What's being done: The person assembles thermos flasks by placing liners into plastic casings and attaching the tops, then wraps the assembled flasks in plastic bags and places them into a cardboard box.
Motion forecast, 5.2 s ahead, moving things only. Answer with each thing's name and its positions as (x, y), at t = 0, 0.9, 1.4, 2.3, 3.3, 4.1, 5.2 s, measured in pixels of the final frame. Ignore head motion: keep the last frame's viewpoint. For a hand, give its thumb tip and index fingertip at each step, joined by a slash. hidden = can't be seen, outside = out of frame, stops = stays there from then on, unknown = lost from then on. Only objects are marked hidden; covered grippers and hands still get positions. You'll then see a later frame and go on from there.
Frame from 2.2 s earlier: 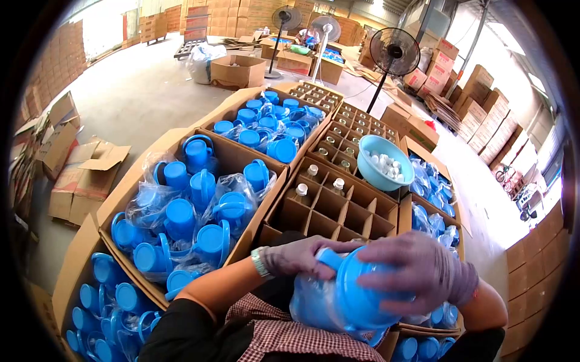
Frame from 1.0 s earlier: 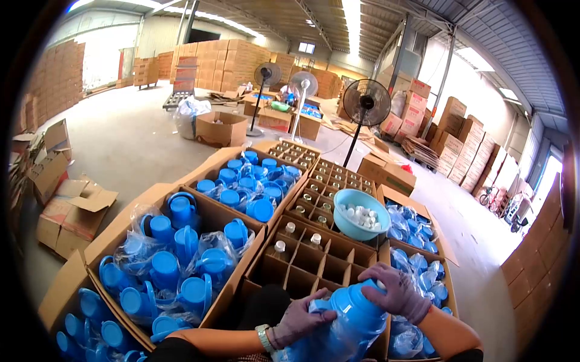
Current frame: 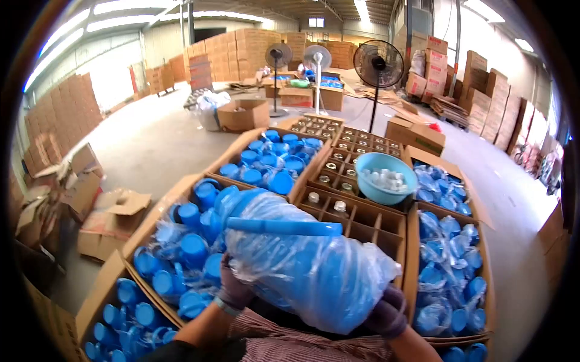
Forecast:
blue thermos flask with white stopper: (299, 258) (313, 259) (304, 258) (313, 277) (323, 299) (239, 174) (233, 206)
blue cup lid: (210, 220) (210, 220) (210, 220) (210, 220) (210, 220) hidden (214, 185)
clear plastic bag: (313, 270) (321, 277) (311, 279) (322, 315) (264, 298) (215, 184) hidden
left hand: (226, 250)/(252, 242) (239, 249)/(262, 240) (237, 251)/(270, 242) (236, 255)/(274, 250) (229, 284)/(259, 266) (213, 172)/(209, 172) (219, 198)/(213, 174)
right hand: (354, 308)/(359, 300) (374, 302)/(376, 297) (378, 296)/(379, 289) (346, 310)/(350, 302) (349, 312)/(365, 292) (247, 187)/(247, 156) (310, 243)/(311, 229)

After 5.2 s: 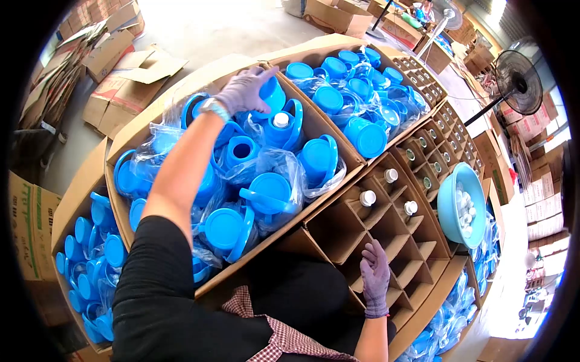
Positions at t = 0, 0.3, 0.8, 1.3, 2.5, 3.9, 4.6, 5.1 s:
blue thermos casing with handle: (239, 161) (239, 161) (246, 159) (258, 165) outside (413, 350) (397, 347) (399, 344)
blue thermos shoulder top: (241, 150) (241, 150) (244, 147) (259, 84) (391, 310) (418, 296) (409, 287) (439, 249)
blue cup lid: (268, 93) (283, 120) stops
clear plastic bag: hidden hidden hidden (259, 140) outside (337, 357) stops
left hand: (267, 117)/(275, 74) (284, 136)/(291, 100) (246, 176)/(247, 142) (240, 106)/(276, 75) outside (400, 348)/(411, 323) outside/(410, 342) (460, 255)/(455, 230)
right hand: (363, 263)/(374, 241) (361, 264)/(369, 243) (370, 265)/(378, 243) (378, 269)/(387, 250) outside (435, 334)/(430, 308) (410, 310)/(412, 289) (475, 278)/(466, 245)

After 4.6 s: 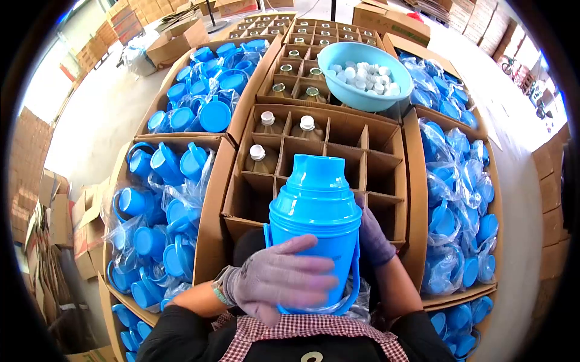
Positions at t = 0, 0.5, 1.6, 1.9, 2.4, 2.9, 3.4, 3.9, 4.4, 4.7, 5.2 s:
blue thermos casing with handle: (314, 267) (312, 262) (312, 262) (312, 262) (312, 262) (312, 262) (312, 262) (317, 266) (321, 276) (313, 280) (312, 361)
blue thermos shoulder top: (316, 192) (293, 135) (212, 192) (214, 217) (322, 171) (313, 193) (321, 199) (321, 192) (323, 202) (318, 198) (341, 306)
silver glass liner: (307, 130) hidden (331, 90) (322, 154) (315, 219) hidden hidden hidden hidden hidden hidden
left hand: (269, 293)/(308, 255) (259, 125)/(283, 107) (203, 131)/(263, 114) (210, 171)/(260, 155) (297, 145)/(331, 149) (302, 173)/(322, 163) (316, 187)/(316, 170) (261, 178)/(286, 182) (308, 273)/(305, 223) (280, 226)/(287, 200) (298, 199)/(344, 197)
right hand: (345, 211)/(342, 189) (351, 118)/(320, 102) outside (317, 67)/(314, 62) (360, 212)/(353, 207) (322, 168)/(320, 137) (323, 203)/(329, 145) (340, 234)/(352, 186) (359, 217)/(353, 210) (349, 238)/(349, 220) (329, 298)/(276, 248)

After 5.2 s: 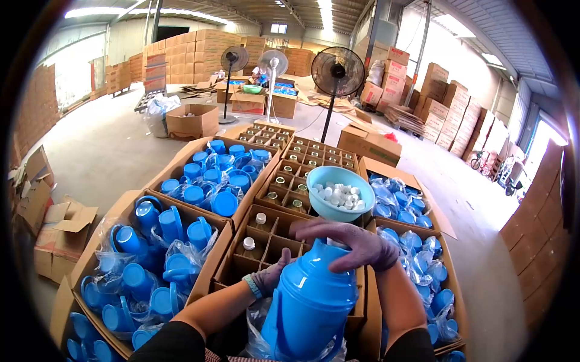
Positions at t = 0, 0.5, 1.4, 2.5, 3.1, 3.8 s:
blue thermos casing with handle: (308, 324) outside outside outside outside outside
blue thermos shoulder top: (324, 271) (325, 325) (320, 333) outside (322, 322) outside
clear plastic bag: (290, 348) outside outside outside outside (247, 341)
left hand: (294, 256)/(318, 260) (284, 356)/(284, 303) outside/(292, 317) outside/(288, 318) (290, 340)/(276, 301) (242, 305)/(256, 277)
right hand: (319, 268)/(302, 245) (319, 323)/(321, 293) (319, 320)/(321, 306) outside/(287, 346) (324, 300)/(328, 284) outside/(310, 338)

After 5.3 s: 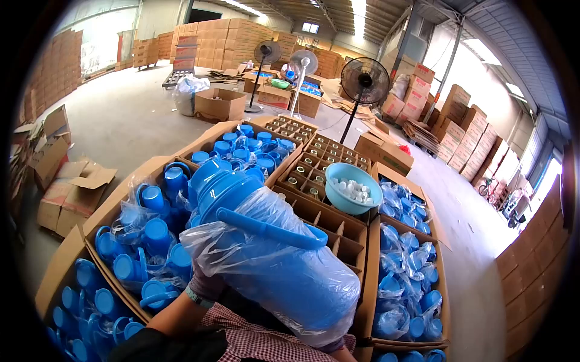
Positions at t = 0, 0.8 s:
blue thermos shoulder top: (220, 190) (250, 202)
left hand: (233, 254)/(233, 239) (217, 243)/(241, 233)

